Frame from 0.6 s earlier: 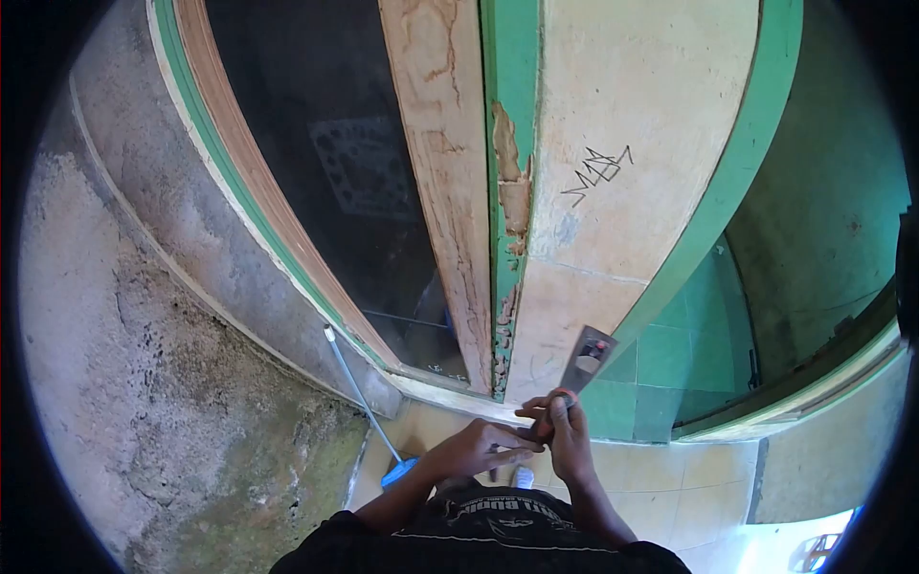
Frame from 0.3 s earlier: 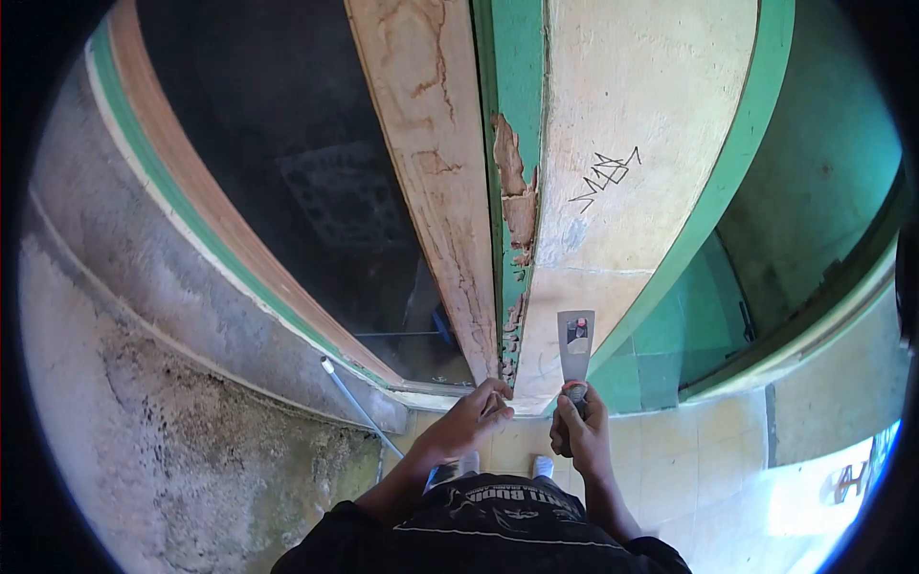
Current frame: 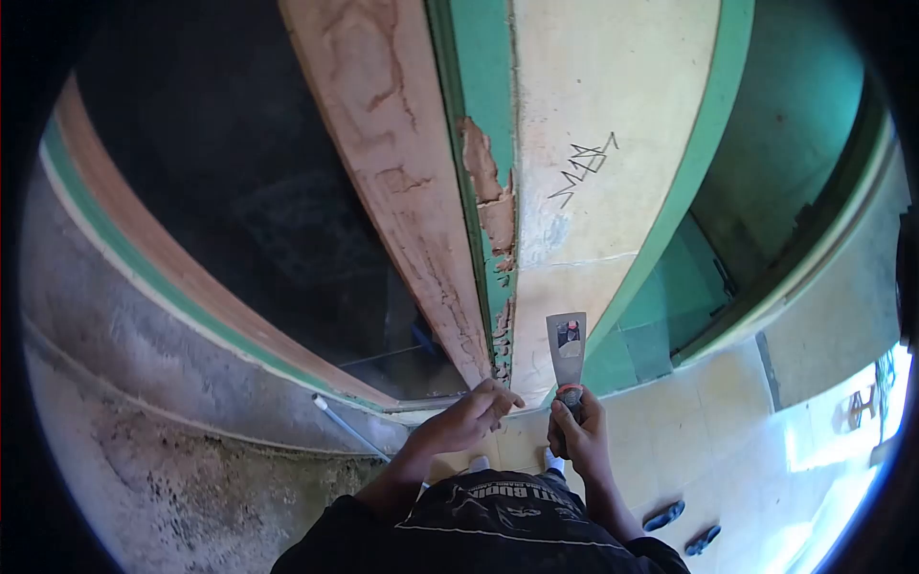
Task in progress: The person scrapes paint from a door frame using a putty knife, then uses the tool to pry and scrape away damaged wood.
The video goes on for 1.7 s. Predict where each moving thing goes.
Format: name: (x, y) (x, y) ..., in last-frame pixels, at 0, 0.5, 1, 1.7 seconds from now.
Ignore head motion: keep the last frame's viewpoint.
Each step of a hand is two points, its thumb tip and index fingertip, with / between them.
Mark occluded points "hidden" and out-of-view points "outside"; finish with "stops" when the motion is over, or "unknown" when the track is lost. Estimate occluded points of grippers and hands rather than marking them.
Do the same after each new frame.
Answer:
metal putty knife: (569, 376) (550, 362) (544, 313) (548, 279)
left hand: (511, 409)/(518, 400) (530, 309)/(535, 335) (562, 269)/(572, 291) (571, 246)/(587, 273)
right hand: (557, 402)/(557, 399) (538, 404)/(542, 386) (535, 398)/(563, 348) (560, 383)/(575, 348)

